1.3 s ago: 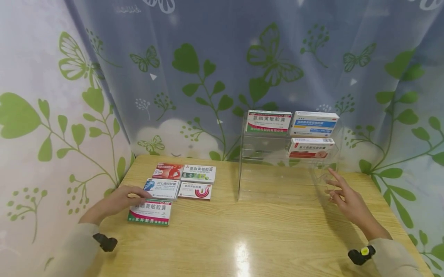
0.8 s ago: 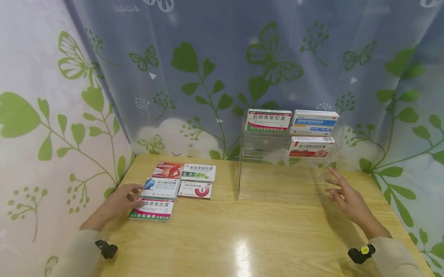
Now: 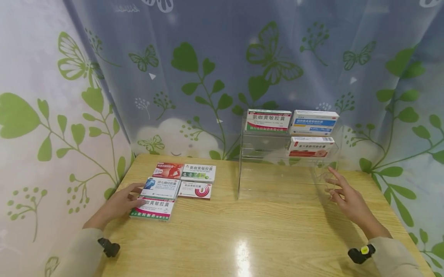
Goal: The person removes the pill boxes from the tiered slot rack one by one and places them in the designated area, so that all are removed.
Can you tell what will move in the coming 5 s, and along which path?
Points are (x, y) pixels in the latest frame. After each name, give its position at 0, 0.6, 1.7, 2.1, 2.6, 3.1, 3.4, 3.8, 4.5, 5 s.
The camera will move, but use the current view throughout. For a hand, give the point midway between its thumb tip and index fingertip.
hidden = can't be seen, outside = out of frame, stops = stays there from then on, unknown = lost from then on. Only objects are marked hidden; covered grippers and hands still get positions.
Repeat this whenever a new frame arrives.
red and white pill box: (310, 147) (310, 147) (310, 147) (310, 147) (310, 147) (316, 148) (315, 147) (295, 140) (229, 155) (198, 192)
left hand: (151, 190) (160, 173) (258, 142) (287, 143) (301, 147) (298, 145) (297, 145) (277, 133) (213, 144) (187, 178)

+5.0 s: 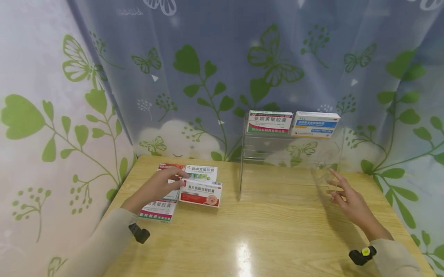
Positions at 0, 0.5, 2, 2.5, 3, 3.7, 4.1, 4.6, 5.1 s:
red and white pill box: (201, 193) (195, 210) stops
white pill box with pink and green stripes: (270, 123) (270, 123) (270, 123) (270, 123) (270, 123) (270, 123) (273, 124) (267, 106) (209, 139)
left hand: (189, 179) (184, 195) (187, 200) (199, 174) (228, 136) (253, 114) (258, 116) (249, 100) (192, 130)

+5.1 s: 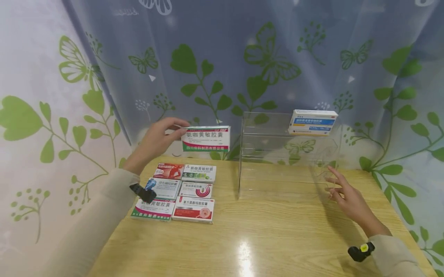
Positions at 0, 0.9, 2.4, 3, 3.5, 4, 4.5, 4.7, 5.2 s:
white pill box with pink and green stripes: (206, 138) (145, 222) (145, 231) stops
left hand: (190, 129) (138, 205) (144, 196) (190, 152) (237, 127) (273, 122) (292, 121) (295, 118) (298, 120)

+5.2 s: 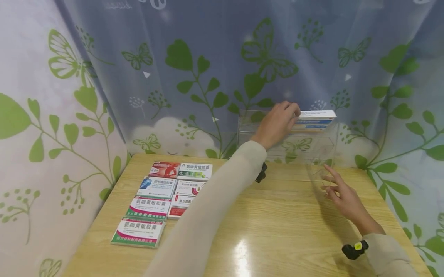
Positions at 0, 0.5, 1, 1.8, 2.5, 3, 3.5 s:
blue and white pill box: (312, 121) (297, 108) (249, 131) (189, 212) (183, 233) stops
left hand: (295, 118) (278, 105) (229, 125) (177, 195) (174, 211) (180, 220) (178, 220)

